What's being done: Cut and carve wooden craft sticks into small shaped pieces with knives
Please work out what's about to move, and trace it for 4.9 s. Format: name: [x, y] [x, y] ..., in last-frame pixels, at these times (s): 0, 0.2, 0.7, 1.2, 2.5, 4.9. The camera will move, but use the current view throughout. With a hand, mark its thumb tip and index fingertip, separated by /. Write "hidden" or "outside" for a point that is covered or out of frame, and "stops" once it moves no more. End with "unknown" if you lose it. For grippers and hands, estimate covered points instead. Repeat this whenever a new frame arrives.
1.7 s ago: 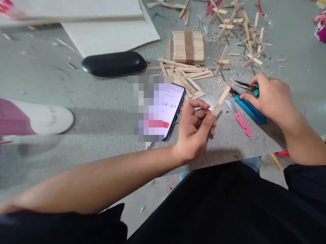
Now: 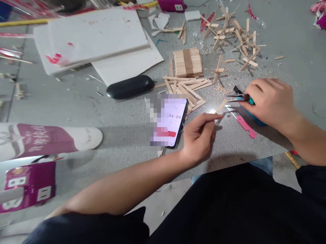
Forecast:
green-handled pliers: [247, 99] [245, 102] [253, 107] hidden [242, 123] hidden
wooden craft stick with slot: [217, 113] [220, 108] [217, 110] [214, 109] [229, 136] [223, 128]
left hand: [213, 119]/[223, 119] [217, 120]/[226, 111] [218, 116]/[209, 105] [216, 113]/[207, 114] [235, 135]/[223, 143] [227, 126]/[223, 140]
right hand: [244, 99]/[245, 98] [241, 103]/[244, 102] [234, 113]/[243, 110] unknown

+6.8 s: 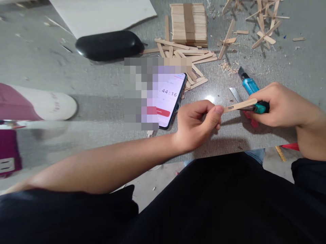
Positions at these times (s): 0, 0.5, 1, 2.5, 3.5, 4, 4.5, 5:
green-handled pliers: [257, 107] hidden hidden [257, 106] hidden hidden [252, 115] [256, 91]
wooden craft stick with slot: [230, 108] [230, 112] [233, 110] [233, 114] [230, 113] [227, 117] [226, 111] [219, 99]
left hand: [230, 107]/[216, 126] [228, 105]/[219, 124] [228, 103]/[221, 125] [229, 107]/[221, 126] [218, 112]/[221, 128] [223, 109]/[218, 127] [227, 114]/[225, 127] [217, 104]/[215, 123]

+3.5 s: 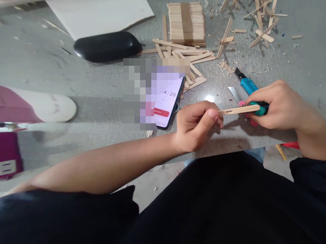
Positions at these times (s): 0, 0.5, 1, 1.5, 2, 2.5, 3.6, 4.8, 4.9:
green-handled pliers: hidden hidden [251, 114] [254, 89] [246, 95] [267, 68] [265, 71] stops
wooden craft stick with slot: [229, 112] [226, 116] [225, 110] [218, 98] [220, 95] [214, 92] [227, 100] [224, 101] [224, 103]
left hand: [216, 112]/[220, 128] [221, 108]/[217, 127] [225, 113]/[224, 126] [215, 103]/[214, 123] [220, 99]/[223, 116] [223, 100]/[222, 103] [237, 110]/[227, 114] [229, 107]/[229, 112] [229, 106]/[230, 113]

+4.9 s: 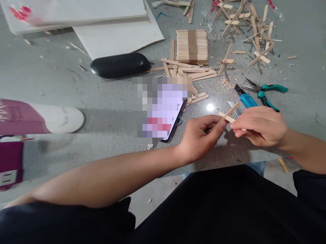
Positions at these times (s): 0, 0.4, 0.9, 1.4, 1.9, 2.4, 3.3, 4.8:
wooden craft stick with slot: [225, 117] [226, 117] [226, 116] [227, 116] [226, 117] [227, 126] [219, 119] [224, 122]
plain wooden craft stick: [234, 122] [234, 122] [236, 124] [237, 125] [233, 126] [236, 132] [222, 120] [222, 119]
left hand: [229, 122]/[229, 126] [228, 121]/[229, 125] [228, 119]/[227, 126] [228, 119]/[225, 128] [228, 119]/[224, 128] [226, 125]/[217, 135] [222, 113]/[219, 124] [229, 120]/[219, 122]
right hand: [234, 134]/[230, 132] [232, 135]/[229, 130] [234, 138]/[234, 135] [234, 138]/[233, 132] [232, 138]/[229, 132] [234, 145]/[231, 138] [224, 125]/[227, 124] [227, 126]/[229, 123]

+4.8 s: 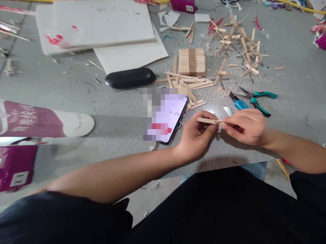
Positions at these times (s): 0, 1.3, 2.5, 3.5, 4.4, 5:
wooden craft stick with slot: [219, 125] [218, 127] [220, 127] [219, 126] [216, 118] [203, 144]
left hand: [223, 122]/[215, 125] [220, 123]/[216, 126] [219, 124]/[216, 124] [220, 124]/[214, 125] [225, 123]/[212, 123] [208, 137]/[200, 136]
right hand: [222, 128]/[223, 126] [223, 129]/[221, 126] [223, 128]/[223, 124] [222, 129]/[222, 125] [221, 125]/[224, 126] [225, 126]/[230, 128]

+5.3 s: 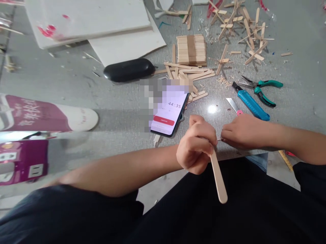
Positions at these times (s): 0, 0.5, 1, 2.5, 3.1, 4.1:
wooden craft stick with slot: [215, 166] [206, 115] [210, 108] [211, 104] [207, 101] [210, 102]
plain wooden craft stick: [221, 140] [218, 121] [225, 95] [217, 106] [216, 102] [216, 102]
left hand: [217, 158]/[206, 152] [209, 120]/[204, 120] [211, 114]/[207, 114] [212, 105]/[210, 106] [211, 103]/[207, 109] [213, 103]/[209, 109]
right hand: [227, 137]/[229, 140] [226, 123]/[230, 126] [232, 96]/[232, 102] [226, 107]/[227, 109] [246, 108]/[250, 103] [244, 105]/[247, 102]

